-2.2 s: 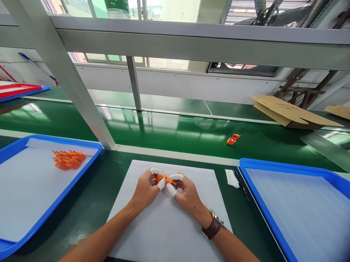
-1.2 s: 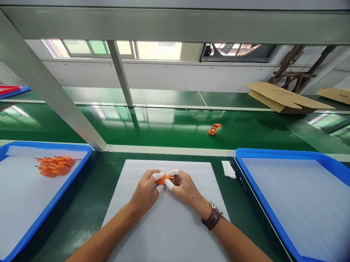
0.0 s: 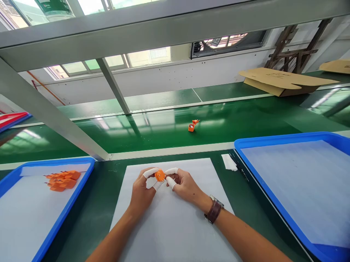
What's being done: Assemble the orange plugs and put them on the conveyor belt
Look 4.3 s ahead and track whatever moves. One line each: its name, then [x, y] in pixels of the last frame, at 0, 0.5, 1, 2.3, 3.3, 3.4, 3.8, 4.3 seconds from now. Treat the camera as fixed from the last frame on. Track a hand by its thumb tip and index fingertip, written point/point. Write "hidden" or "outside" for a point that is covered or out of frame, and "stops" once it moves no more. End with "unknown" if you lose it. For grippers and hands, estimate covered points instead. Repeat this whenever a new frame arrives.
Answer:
orange plug: [160, 175] [163, 177] [163, 176] [163, 176] [33, 202] [40, 196] hidden hidden
orange plug: [192, 126] [192, 126] [192, 126] [192, 126] [192, 126] [192, 126] [192, 126] [156, 124]
left hand: [160, 180]/[159, 171] [163, 182]/[163, 173] [163, 182]/[161, 171] [163, 183]/[161, 171] [41, 203]/[37, 199] [41, 202]/[37, 194] [118, 158]/[116, 148] [147, 136]/[143, 132]

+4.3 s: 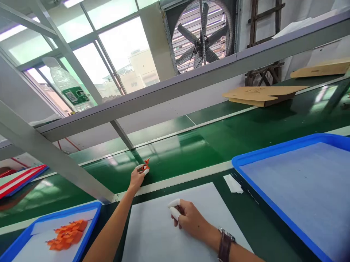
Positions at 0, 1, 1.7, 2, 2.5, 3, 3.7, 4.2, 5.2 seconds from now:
orange plug: [145, 165] [157, 219] [158, 221] [158, 222] [159, 223] [158, 224] [153, 216] [102, 237] hidden
left hand: [150, 169]/[145, 166] [162, 220]/[163, 211] [164, 228]/[165, 216] [164, 228]/[165, 219] [163, 228]/[167, 222] [167, 227]/[168, 215] [161, 224]/[161, 209] [123, 226]/[119, 213] [131, 211]/[136, 199]
right hand: [172, 209]/[170, 212] [169, 226]/[163, 219] [171, 219]/[168, 215] [170, 222]/[168, 219] [169, 223]/[168, 220] [169, 217]/[169, 217] [170, 216]/[167, 214] [170, 224]/[167, 223] [170, 226]/[167, 226]

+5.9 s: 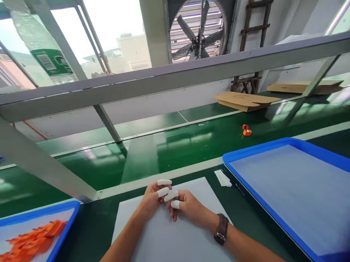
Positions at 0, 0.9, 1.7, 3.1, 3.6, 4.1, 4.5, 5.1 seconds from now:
orange plug: [247, 130] [247, 130] [247, 130] [247, 130] [247, 130] [247, 130] [260, 134] [208, 222]
left hand: [169, 190]/[170, 185] [169, 189]/[170, 182] [168, 193]/[171, 186] [173, 188]/[173, 184] [176, 186]/[176, 182] [193, 154]/[190, 149] [197, 147]/[192, 144] [165, 202]/[164, 196]
right hand: [172, 207]/[167, 205] [174, 203]/[170, 203] [171, 203]/[169, 205] [176, 193]/[173, 196] [178, 195]/[175, 198] [179, 196]/[182, 198] [181, 196]/[181, 198] [176, 194]/[172, 196]

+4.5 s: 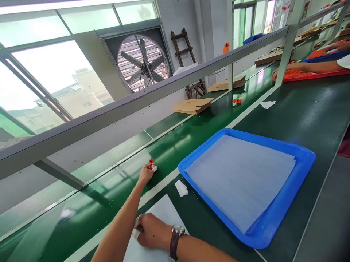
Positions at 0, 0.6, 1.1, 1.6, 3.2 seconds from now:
orange plug: [151, 164] outside outside outside outside
left hand: [157, 167]/[153, 166] [113, 258]/[117, 248] outside outside outside
right hand: [140, 235]/[140, 238] [132, 236]/[130, 241] outside/[118, 261] outside [119, 261]/[124, 256]

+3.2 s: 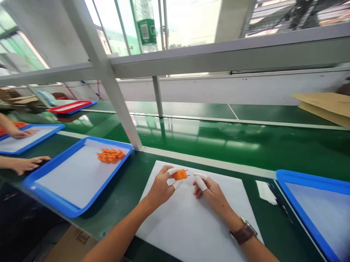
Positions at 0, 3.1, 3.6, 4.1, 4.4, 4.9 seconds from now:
shallow blue tray with white liner: [28, 138] [19, 152] [73, 177] [84, 180] [82, 176] [74, 171]
left hand: [179, 181]/[181, 171] [2, 192]/outside [48, 223]/[44, 219] [61, 226]/[51, 220] [89, 214]/[90, 209] [83, 204]/[85, 200]

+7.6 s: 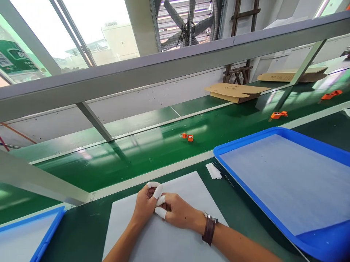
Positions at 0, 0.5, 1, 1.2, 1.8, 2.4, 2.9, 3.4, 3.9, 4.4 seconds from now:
orange plug: [188, 137] [188, 137] [188, 137] [186, 137] [173, 206] [130, 224] [126, 223] [132, 216] [134, 212] [132, 215]
left hand: [161, 188]/[160, 189] [158, 183]/[157, 188] [181, 149]/[176, 140] [181, 143]/[177, 138] [158, 204]/[156, 190] [147, 210]/[150, 203] [150, 211]/[150, 205] [152, 216]/[153, 204] [152, 216]/[154, 205] [153, 215]/[155, 202]
right hand: [160, 211]/[158, 214] [169, 193]/[164, 194] [171, 195]/[162, 192] [171, 195]/[162, 191] [167, 180]/[159, 189] [155, 212]/[154, 210] [155, 214]/[151, 208] [157, 210]/[154, 206] [156, 210]/[154, 207] [156, 203]/[157, 206]

